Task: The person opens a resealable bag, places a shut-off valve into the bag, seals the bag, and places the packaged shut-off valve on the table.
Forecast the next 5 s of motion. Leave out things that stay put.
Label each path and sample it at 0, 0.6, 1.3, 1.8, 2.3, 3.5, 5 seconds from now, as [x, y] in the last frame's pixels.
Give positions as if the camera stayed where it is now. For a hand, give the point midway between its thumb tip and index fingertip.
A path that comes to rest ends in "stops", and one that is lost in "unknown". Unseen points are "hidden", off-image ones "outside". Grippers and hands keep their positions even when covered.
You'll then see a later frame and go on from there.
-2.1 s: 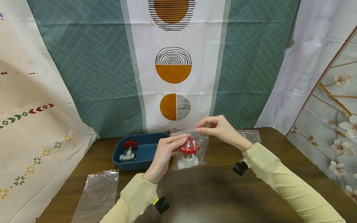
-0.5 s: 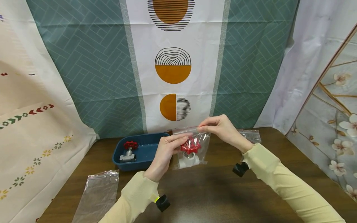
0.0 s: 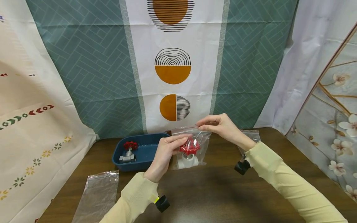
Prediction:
left hand: [187, 137] [188, 137] [188, 136] [195, 144] [196, 146] [194, 147] [197, 150]
right hand: [197, 127] [193, 132] [192, 129] [194, 126] [193, 128] [190, 127] [184, 131]

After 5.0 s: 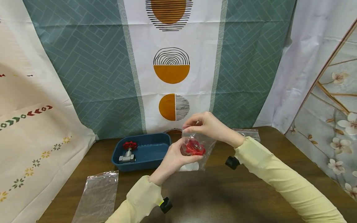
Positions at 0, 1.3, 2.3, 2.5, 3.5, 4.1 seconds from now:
clear zip bag containing white valve with red handwheel: [195, 149] [194, 149] [201, 147] [206, 144] [219, 148] [223, 148]
left hand: [196, 149] [195, 148] [197, 148] [194, 151] [154, 162] [113, 164]
right hand: [183, 131] [186, 130] [199, 132] [203, 131] [216, 135] [221, 136]

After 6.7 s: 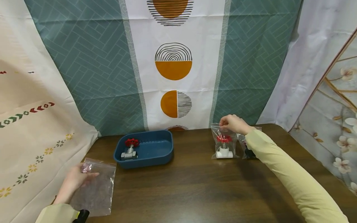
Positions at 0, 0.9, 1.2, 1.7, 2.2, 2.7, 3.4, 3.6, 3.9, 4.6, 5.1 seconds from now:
empty clear zip bag: hidden [123, 168] [139, 164] [154, 162] [162, 159] [167, 158] [174, 158] [175, 159] [177, 156] [178, 149] [182, 143]
right hand: [219, 128] [218, 129] [219, 130] [218, 130] [208, 122] [185, 129] [181, 135] [183, 137] [185, 138] [185, 134] [186, 130]

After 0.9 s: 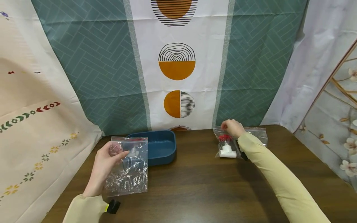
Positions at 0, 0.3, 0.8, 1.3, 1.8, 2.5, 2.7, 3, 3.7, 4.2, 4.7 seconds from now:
empty clear zip bag: [128, 166] [144, 163] [159, 161] [166, 158] [171, 158] [178, 157] [179, 158] [181, 155] [182, 148] [186, 142] [188, 141]
left hand: [122, 151] [139, 149] [156, 147] [163, 145] [168, 145] [175, 146] [176, 146] [177, 143] [177, 135] [177, 139] [172, 142]
right hand: [222, 129] [222, 130] [222, 130] [211, 122] [188, 128] [185, 135] [186, 137] [189, 137] [188, 134] [189, 129] [195, 124]

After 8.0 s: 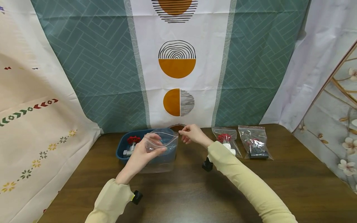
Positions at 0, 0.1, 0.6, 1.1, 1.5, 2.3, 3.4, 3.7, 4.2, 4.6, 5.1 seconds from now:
empty clear zip bag: [160, 151] [159, 151] [155, 151] [152, 151] [150, 150] [152, 149] [155, 147] [154, 147] [156, 145] stops
blue plastic tray: [146, 146] [146, 146] [146, 146] [146, 146] [151, 147] [170, 147] [185, 147] stops
metal valve with red handwheel: [132, 147] [132, 147] [132, 147] [132, 147] [132, 147] [132, 147] [132, 147] [132, 147] [132, 147] [132, 147] [170, 145]
left hand: [161, 144] [160, 144] [156, 143] [153, 142] [152, 141] [153, 140] [157, 139] [155, 138] [157, 136] stops
right hand: [178, 134] [176, 136] [171, 142] [171, 144] [176, 145] [195, 145] [204, 134] [184, 132] [171, 136] [169, 139] [168, 139]

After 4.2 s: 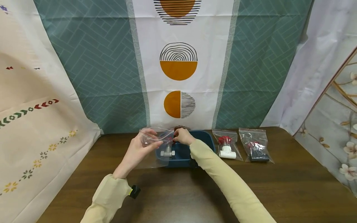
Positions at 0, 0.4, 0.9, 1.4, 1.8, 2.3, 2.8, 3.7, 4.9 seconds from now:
empty clear zip bag: [155, 148] [157, 148] [156, 148] [155, 149] [155, 149] [157, 149] [155, 150] [167, 155] [180, 156]
metal valve with red handwheel: [168, 148] [168, 148] [169, 149] [168, 151] [168, 151] [168, 150] [172, 139] [192, 120] [185, 128]
left hand: [156, 139] [158, 139] [157, 139] [156, 140] [156, 140] [158, 140] [156, 140] [168, 146] [182, 143]
right hand: [171, 138] [169, 141] [168, 141] [166, 141] [160, 143] [161, 145] [169, 133] [187, 110] [178, 118]

